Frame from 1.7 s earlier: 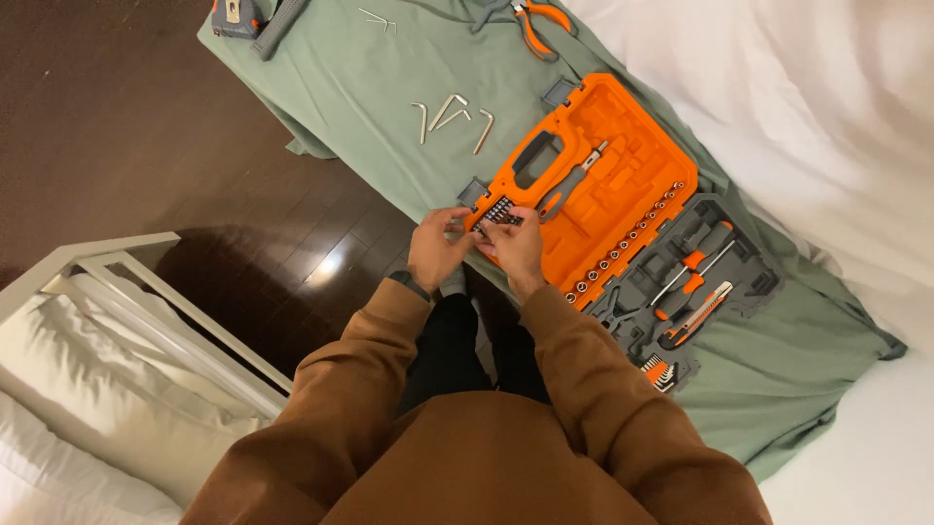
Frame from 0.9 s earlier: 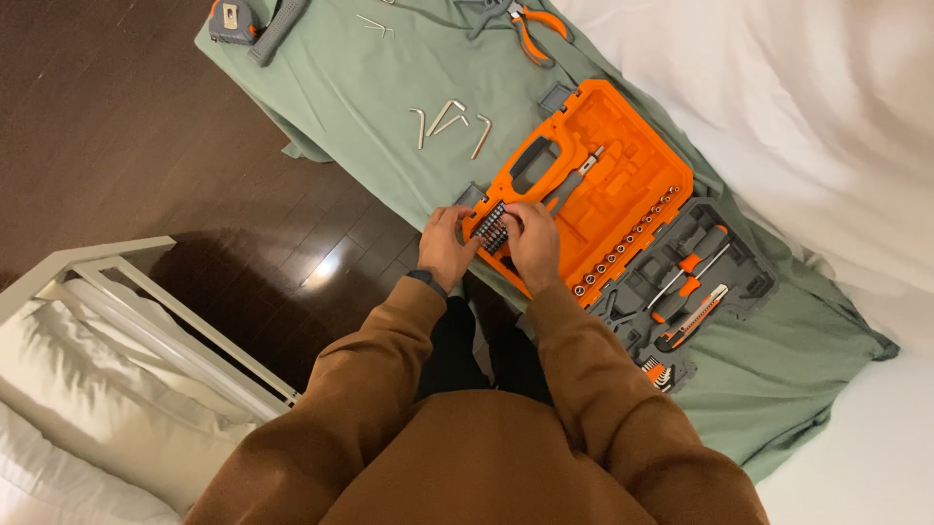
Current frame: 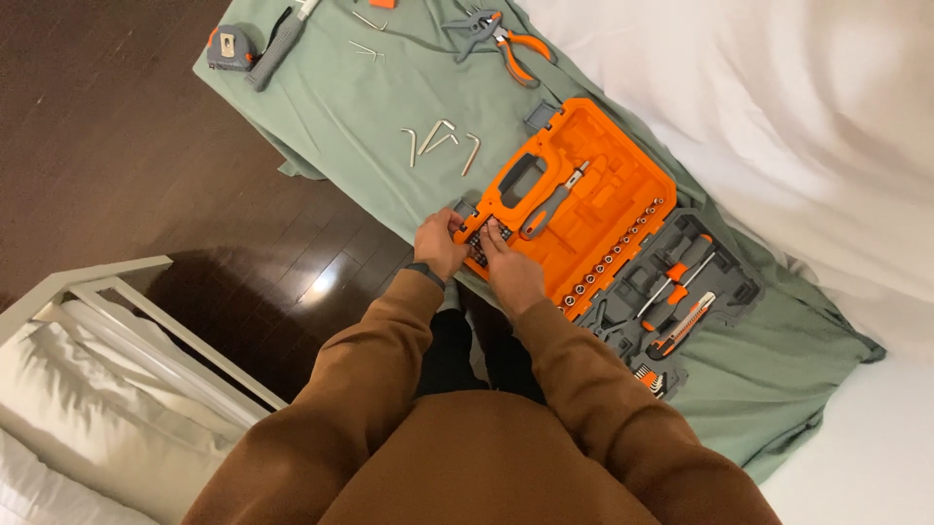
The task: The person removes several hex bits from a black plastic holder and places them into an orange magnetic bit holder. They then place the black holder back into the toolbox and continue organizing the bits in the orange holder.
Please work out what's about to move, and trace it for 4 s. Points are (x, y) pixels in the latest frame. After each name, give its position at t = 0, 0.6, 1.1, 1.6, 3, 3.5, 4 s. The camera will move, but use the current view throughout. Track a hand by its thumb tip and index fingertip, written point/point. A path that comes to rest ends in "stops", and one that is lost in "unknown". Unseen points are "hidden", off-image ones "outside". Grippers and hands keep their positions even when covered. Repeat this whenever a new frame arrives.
medium silver hex key: (471, 153) (471, 153) (471, 153) (471, 153) (497, 175) (564, 360) (617, 463)
left hand: (469, 249)/(460, 226) (485, 235)/(464, 218) (490, 225)/(467, 213) (487, 197)/(463, 207) (490, 183)/(490, 185) (539, 356)/(539, 357) (593, 446)/(588, 442)
right hand: (502, 262)/(483, 231) (528, 283)/(524, 257) (541, 307)/(536, 282) (562, 328)/(560, 309) (587, 310)/(584, 294) (583, 361)/(578, 342) (632, 471)/(626, 458)

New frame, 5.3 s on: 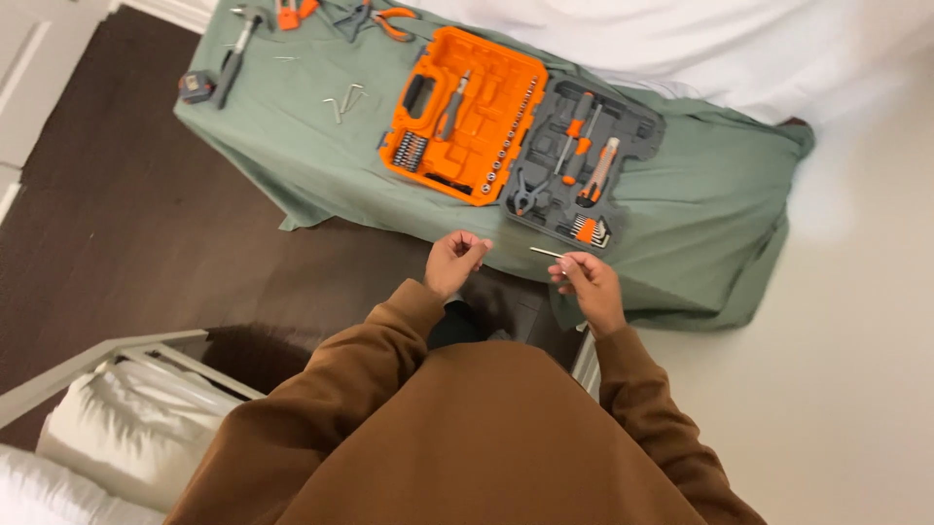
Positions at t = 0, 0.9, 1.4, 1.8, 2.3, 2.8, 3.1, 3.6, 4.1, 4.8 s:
orange hex key holder: (308, 7) (308, 7) (308, 7) (308, 7) (308, 7) (317, 13) (322, 16) outside outside outside
medium silver hex key: (547, 252) (475, 190) (363, 115) (323, 31) (345, 27) (326, 27) (312, 19) outside outside outside
left hand: (486, 246)/(482, 253) (352, 198)/(332, 221) (280, 134)/(265, 151) (297, 59)/(282, 63) (332, 23)/(332, 17) (315, 12)/(317, 7) (321, 23)/(320, 11) outside outside outside
right hand: (564, 261)/(559, 259) (499, 201)/(494, 203) (391, 129)/(391, 132) (353, 48)/(355, 57) (373, 49)/(371, 60) (352, 56)/(354, 66) (339, 54)/(340, 62) outside outside outside

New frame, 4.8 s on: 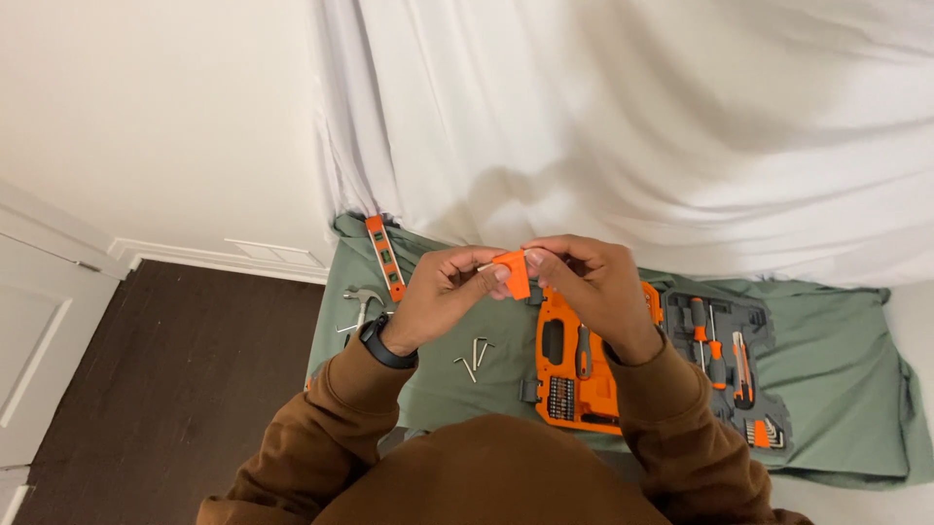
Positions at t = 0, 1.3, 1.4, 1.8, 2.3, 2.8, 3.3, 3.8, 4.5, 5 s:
orange hex key holder: (512, 273) (477, 320) (465, 327) (426, 371) (432, 373) (432, 372) (432, 359) (436, 357) (440, 364) (449, 361)
medium silver hex key: (530, 254) (436, 256) (423, 247) (436, 305) (425, 299) stops
large silver hex key: (474, 353) (474, 353) (474, 353) (474, 353) (474, 353) (466, 341) (442, 328) (443, 324) (442, 337) (444, 344)
left hand: (504, 269)/(515, 255) (472, 312)/(475, 307) (461, 318)/(463, 315) (424, 370)/(426, 363) (432, 371)/(431, 364) (429, 370)/(430, 362) (429, 355)/(432, 350) (431, 352)/(437, 350) (437, 359)/(440, 356) (443, 358)/(448, 356)
right hand: (536, 254)/(526, 251) (478, 292)/(478, 288) (480, 292)/(480, 289) (503, 358)/(502, 361) (483, 346)/(483, 341) (476, 332)/(476, 330) (455, 320)/(453, 317) (457, 316)/(455, 312) (451, 328)/(450, 326) (448, 339)/(445, 336)

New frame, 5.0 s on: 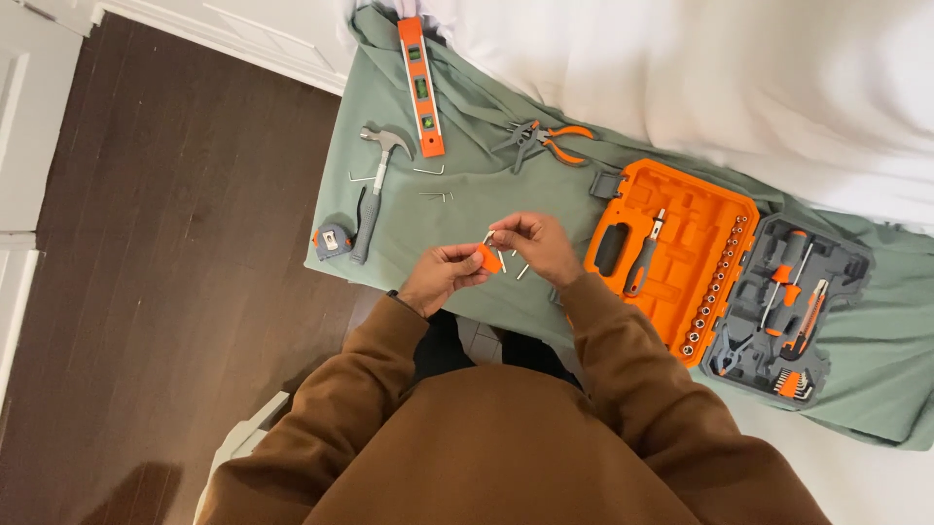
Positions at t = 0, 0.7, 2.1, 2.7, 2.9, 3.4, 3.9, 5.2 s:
orange hex key holder: (489, 260) (482, 266) (466, 257) (473, 262) (474, 264) (477, 264) (479, 250) (489, 263)
large silver hex key: (487, 239) (479, 248) (466, 237) (477, 241) (477, 243) (482, 244) (488, 239) (486, 248)
long silver hex key: hidden hidden (520, 244) (489, 235) (486, 237) (489, 235) (491, 231) (492, 246)
left hand: (482, 254)/(486, 248) (479, 261)/(482, 256) (455, 242)/(467, 247) (467, 244)/(477, 246) (468, 244)/(477, 246) (472, 247)/(480, 249) (476, 251)/(484, 232) (488, 263)/(490, 237)
right hand: (494, 234)/(489, 228) (486, 245)/(483, 237) (533, 235)/(534, 234) (502, 227)/(503, 221) (497, 230)/(500, 225) (500, 230)/(500, 225) (504, 227)/(503, 221) (496, 252)/(496, 237)

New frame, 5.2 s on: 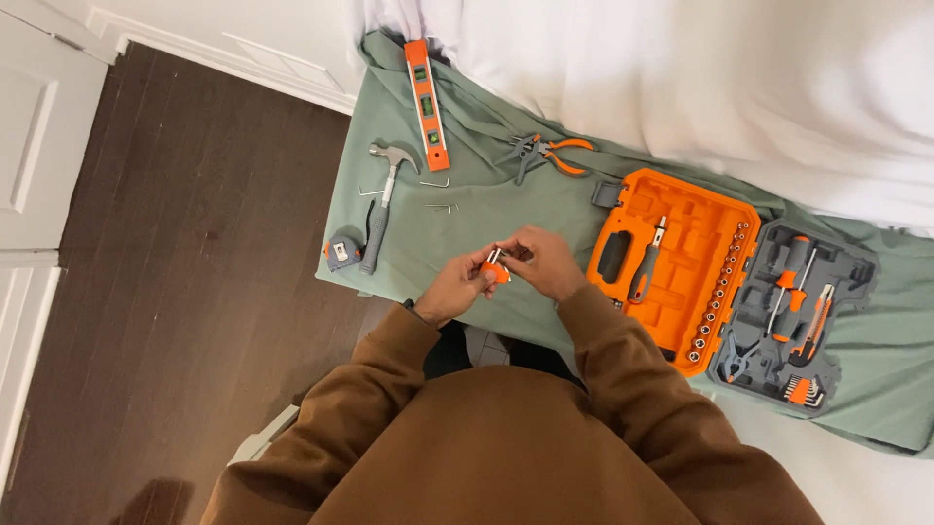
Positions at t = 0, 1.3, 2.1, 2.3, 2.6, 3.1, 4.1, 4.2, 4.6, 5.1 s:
orange hex key holder: (495, 271) (451, 276) (456, 265) (461, 265) (466, 267) (470, 270) (457, 272) (459, 272) stops
medium silver hex key: (518, 252) (518, 252) (518, 252) (518, 252) (518, 252) (518, 252) (518, 252) (518, 252) (505, 239) (479, 252)
large silver hex key: (492, 257) (441, 256) (455, 244) (462, 244) (468, 245) (468, 246) (446, 250) (448, 251) (449, 246) (454, 243)
long silver hex key: (498, 255) (447, 257) (461, 245) (468, 245) (472, 246) (474, 249) (452, 252) (454, 252) (455, 248) (460, 244)
short silver hex key: hidden (493, 263) (475, 253) (473, 252) (470, 258) (475, 258) (461, 259) stops
left hand: (494, 271)/(495, 246) (457, 276)/(451, 257) (466, 270)/(458, 248) (470, 270)/(462, 247) (474, 273)/(467, 251) (481, 276)/(469, 248) (467, 278)/(456, 261) (469, 280)/(458, 260) (472, 276)/(460, 255) (475, 274)/(464, 255)
right hand: (502, 260)/(501, 246) (502, 265)/(502, 259) (486, 237)/(489, 230) (480, 242)/(486, 235) (472, 249)/(478, 242) (479, 247)/(482, 238) (536, 245)/(544, 248) (535, 246)/(541, 252) (525, 240)/(523, 234) (497, 250)/(495, 237)

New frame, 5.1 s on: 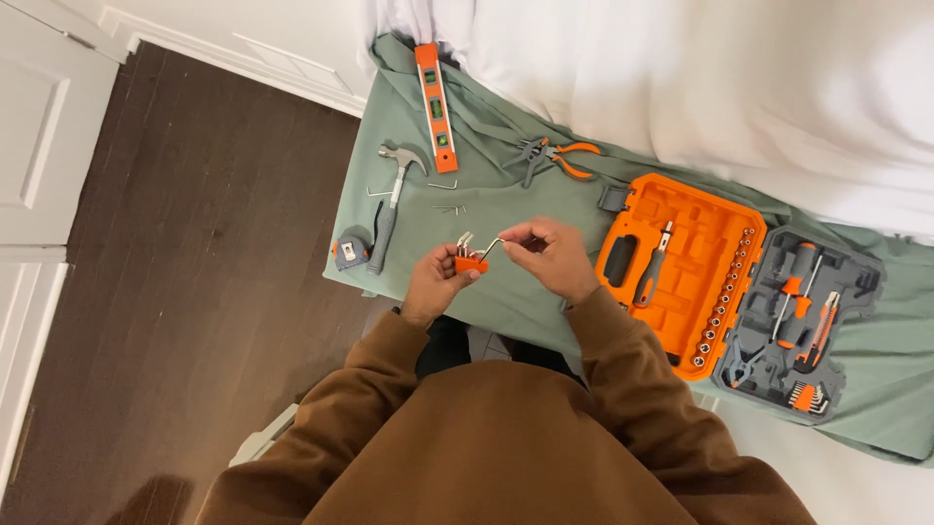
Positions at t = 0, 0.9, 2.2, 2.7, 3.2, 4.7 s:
orange hex key holder: (470, 265) (476, 266) (471, 258) (468, 274) (455, 278) (347, 221)
medium silver hex key: (490, 248) (484, 253) (480, 246) (474, 259) (459, 262) hidden
large silver hex key: (461, 242) (471, 244) (458, 239) (452, 253) (437, 258) (329, 213)
long silver hex key: (467, 244) (477, 245) (464, 240) (458, 255) (443, 260) (335, 212)
short silver hex key: (474, 254) (480, 253) (471, 245) (466, 259) (450, 262) (343, 208)
left hand: (482, 273)/(471, 254) (490, 276)/(480, 250) (483, 263)/(472, 242) (477, 264)/(477, 265) (462, 263)/(462, 267) (354, 228)/(357, 211)
right hand: (505, 249)/(503, 237) (493, 252)/(487, 245) (485, 260)/(483, 255) (482, 268)/(483, 268) (465, 268)/(468, 271) (464, 194)/(469, 198)

